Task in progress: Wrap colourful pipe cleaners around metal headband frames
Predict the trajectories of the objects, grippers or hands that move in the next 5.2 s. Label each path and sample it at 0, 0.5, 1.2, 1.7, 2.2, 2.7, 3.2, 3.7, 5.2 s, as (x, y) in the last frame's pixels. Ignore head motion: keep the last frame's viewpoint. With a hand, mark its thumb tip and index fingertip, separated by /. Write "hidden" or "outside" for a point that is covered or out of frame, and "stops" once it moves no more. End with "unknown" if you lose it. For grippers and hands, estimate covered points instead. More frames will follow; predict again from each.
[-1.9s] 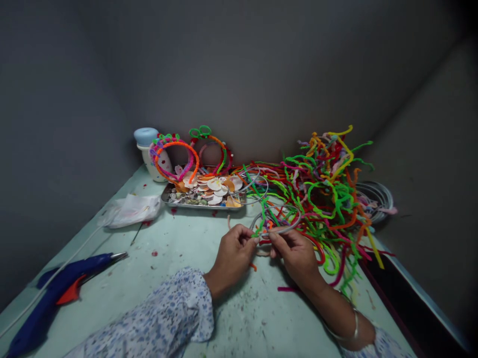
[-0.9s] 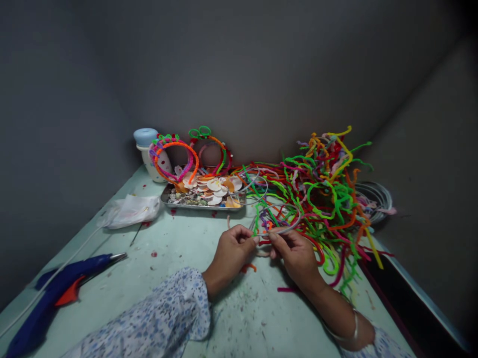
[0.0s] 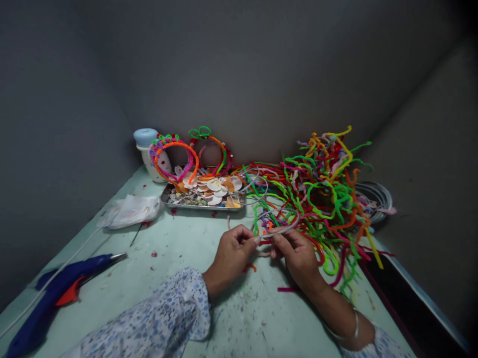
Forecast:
left hand: (261, 238)/(254, 243) (258, 233)/(255, 240) (255, 234)/(251, 227) (251, 234)/(255, 236) (253, 233)/(257, 231) (253, 233)/(258, 231) (252, 232)/(258, 232) (251, 231)/(256, 235) (252, 234)/(255, 239)

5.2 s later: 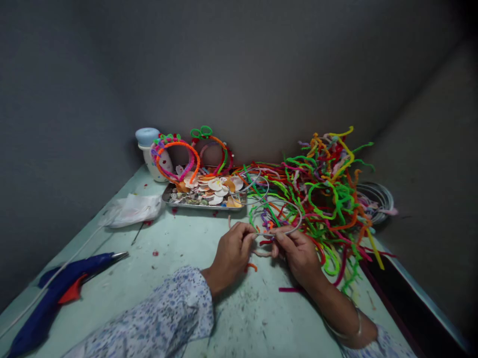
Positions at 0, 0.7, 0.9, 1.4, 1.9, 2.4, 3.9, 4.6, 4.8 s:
thin silver headband frame: (276, 215) (275, 215) (279, 216) (300, 233) (310, 245) (297, 230) (272, 204) (282, 217) (280, 221)
green pipe cleaner: (251, 214) (250, 214) (252, 215) (266, 220) (277, 218) (277, 225) (273, 215) (267, 241) (266, 243)
left hand: (253, 234)/(256, 239) (253, 234)/(256, 238) (253, 233)/(256, 237) (264, 243)/(269, 247) (270, 248)/(275, 249) (260, 240)/(266, 242) (248, 224)/(248, 224) (257, 232)/(257, 233) (255, 227)/(259, 232)
right hand: (277, 233)/(270, 235) (277, 234)/(270, 235) (278, 235)/(271, 231) (275, 234)/(265, 222) (270, 237)/(265, 238) (269, 238)/(264, 234) (279, 239)/(276, 217) (276, 234)/(274, 234) (278, 228)/(274, 233)

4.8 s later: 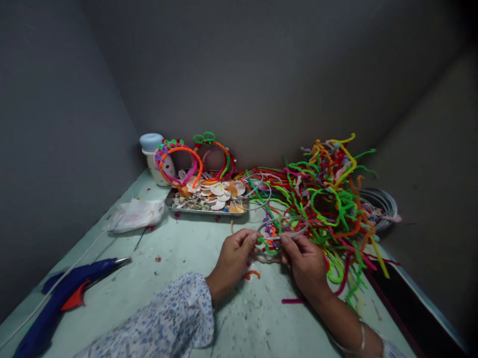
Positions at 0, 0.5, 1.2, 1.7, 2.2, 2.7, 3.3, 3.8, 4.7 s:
thin silver headband frame: (283, 228) (283, 228) (283, 227) (282, 228) (280, 227) (279, 224) (278, 223) (278, 224) (272, 224)
green pipe cleaner: (270, 250) (270, 253) (269, 256) (269, 253) (270, 251) (271, 247) (270, 244) (271, 242) (275, 236)
left hand: (258, 234)/(262, 239) (262, 237)/(260, 248) (264, 237)/(261, 249) (256, 243)/(261, 238) (258, 242)/(260, 242) (260, 241)/(259, 244) (260, 241)/(258, 243) (261, 241)/(259, 244) (256, 238)/(255, 242)
right hand: (281, 235)/(277, 240) (279, 236)/(275, 242) (278, 237)/(273, 239) (279, 237)/(275, 244) (281, 235)/(274, 240) (279, 237)/(274, 239) (279, 238)/(274, 241) (279, 237)/(274, 241) (292, 242)/(289, 230)

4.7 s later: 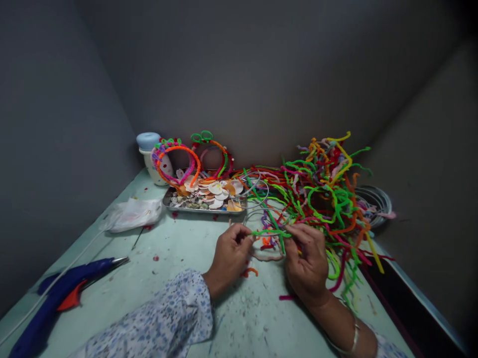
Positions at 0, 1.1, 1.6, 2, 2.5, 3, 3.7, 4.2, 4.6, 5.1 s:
thin silver headband frame: (269, 222) (276, 217) (275, 221) (274, 219) (277, 217) (284, 231) stops
green pipe cleaner: (272, 234) (275, 222) (278, 231) (277, 235) (274, 221) (275, 225) (272, 221) stops
left hand: (253, 236)/(253, 239) (254, 232)/(253, 231) (261, 240)/(259, 239) (258, 239)/(259, 240) (256, 233)/(251, 234) (263, 239)/(257, 241) (261, 241)/(258, 242) stops
right hand: (289, 239)/(286, 227) (286, 237)/(279, 236) (297, 224)/(295, 234) (294, 225)/(291, 222) (284, 239)/(290, 226) (270, 243)/(267, 240) (269, 240)/(265, 244) (268, 243)/(264, 242) stops

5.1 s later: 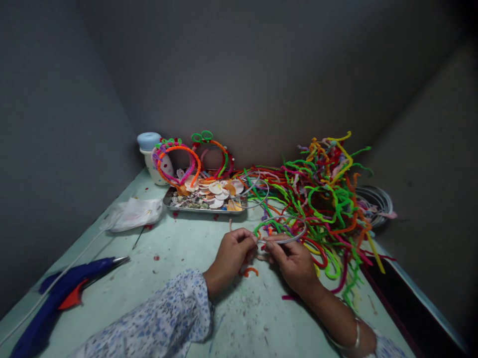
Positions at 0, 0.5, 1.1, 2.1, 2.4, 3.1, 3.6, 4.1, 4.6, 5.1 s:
green pipe cleaner: (269, 221) (269, 222) (269, 224) (269, 227) (269, 228) (270, 232) (270, 232) (269, 233) (273, 229) (275, 226)

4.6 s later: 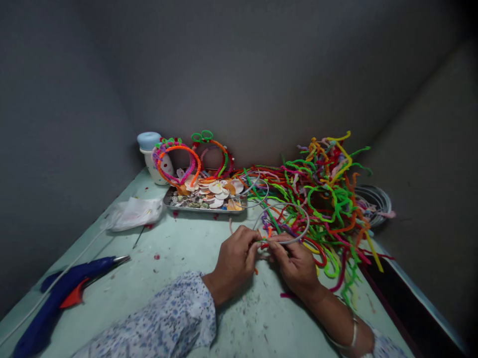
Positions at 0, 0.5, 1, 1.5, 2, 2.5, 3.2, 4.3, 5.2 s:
green pipe cleaner: (273, 229) (275, 225) (273, 224) (274, 222) (281, 275) (277, 276) (254, 276) (244, 273) (250, 272)
left hand: (258, 243)/(264, 244) (258, 242)/(263, 244) (260, 243)/(265, 244) (257, 235)/(258, 241) (255, 232)/(255, 238) (259, 233)/(259, 237) (258, 235)/(258, 242) (259, 234)/(256, 245) (254, 242)/(256, 237)
right hand: (272, 243)/(267, 242) (272, 241)/(269, 238) (273, 241)/(267, 237) (281, 234)/(274, 232) (283, 225)/(274, 226) (275, 230)/(269, 231) stops

